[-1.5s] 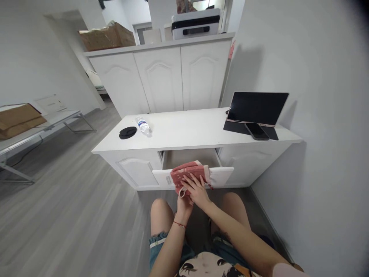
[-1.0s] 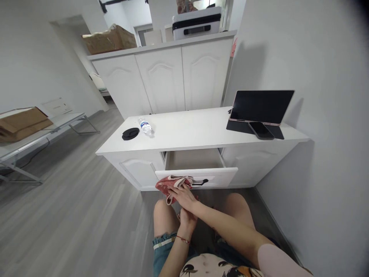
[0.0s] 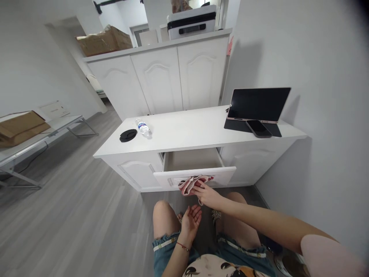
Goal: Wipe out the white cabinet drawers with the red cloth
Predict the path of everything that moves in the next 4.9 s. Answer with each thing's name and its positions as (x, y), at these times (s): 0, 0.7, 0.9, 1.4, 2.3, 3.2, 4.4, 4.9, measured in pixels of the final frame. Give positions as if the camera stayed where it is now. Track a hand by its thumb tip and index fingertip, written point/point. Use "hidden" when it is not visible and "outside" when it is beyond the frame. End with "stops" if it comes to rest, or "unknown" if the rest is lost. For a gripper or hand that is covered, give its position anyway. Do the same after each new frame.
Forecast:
red cloth: (194, 185) (223, 182) (222, 185) (210, 188) (194, 205) (208, 211) (208, 262) (213, 248)
white drawer with black handle: (195, 176) (194, 177) (194, 177) (193, 176) (192, 168) (190, 158) stops
left hand: (191, 206)/(195, 205) (189, 186)/(188, 187) (190, 183)/(187, 185) (191, 182)/(188, 184) (191, 171)/(188, 174) (190, 164)/(189, 167) (194, 252)/(191, 235) (199, 248)/(196, 235)
right hand: (198, 198)/(192, 198) (228, 192)/(218, 190) (223, 196)/(215, 190) (208, 196)/(202, 188) (195, 204)/(193, 199) (210, 212)/(209, 206) (216, 251)/(207, 252) (217, 237)/(210, 237)

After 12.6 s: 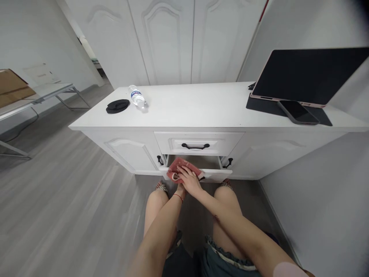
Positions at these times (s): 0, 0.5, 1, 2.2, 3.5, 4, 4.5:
red cloth: (184, 170) (194, 173) (204, 176) (212, 181) hidden (198, 177) (219, 173)

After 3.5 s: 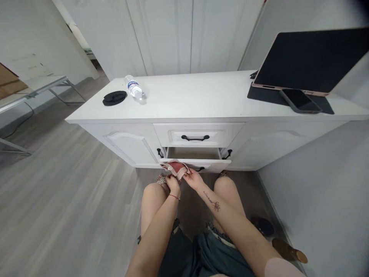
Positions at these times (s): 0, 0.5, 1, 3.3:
red cloth: hidden (198, 168) (218, 164) (212, 221)
white drawer with black handle: (195, 165) (195, 165) (195, 163) (191, 154)

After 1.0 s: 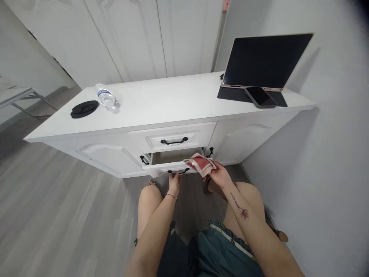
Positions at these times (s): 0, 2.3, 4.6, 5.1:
red cloth: (200, 164) (192, 225) hidden hidden
white drawer with black handle: (178, 167) (174, 158) stops
left hand: (178, 172)/(176, 174) (176, 225)/(171, 212) unknown
right hand: (213, 162)/(212, 159) (201, 208)/(195, 202) (172, 147)/(171, 145) (170, 150)/(171, 151)

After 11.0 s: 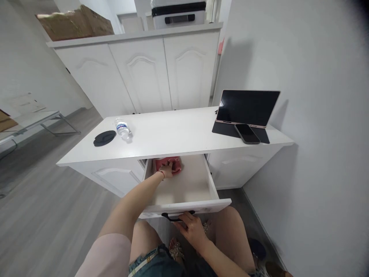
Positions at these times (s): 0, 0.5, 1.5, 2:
red cloth: (169, 165) (187, 170) (135, 186) (123, 192)
white drawer with black handle: (178, 209) (178, 209) (178, 208) (177, 190)
left hand: (176, 174)/(174, 162) (184, 180)/(192, 171) (125, 192)/(125, 187) (135, 195)/(129, 183)
right hand: (176, 222)/(177, 221) (176, 222)/(177, 221) (176, 222)/(177, 220) (174, 199)/(175, 199)

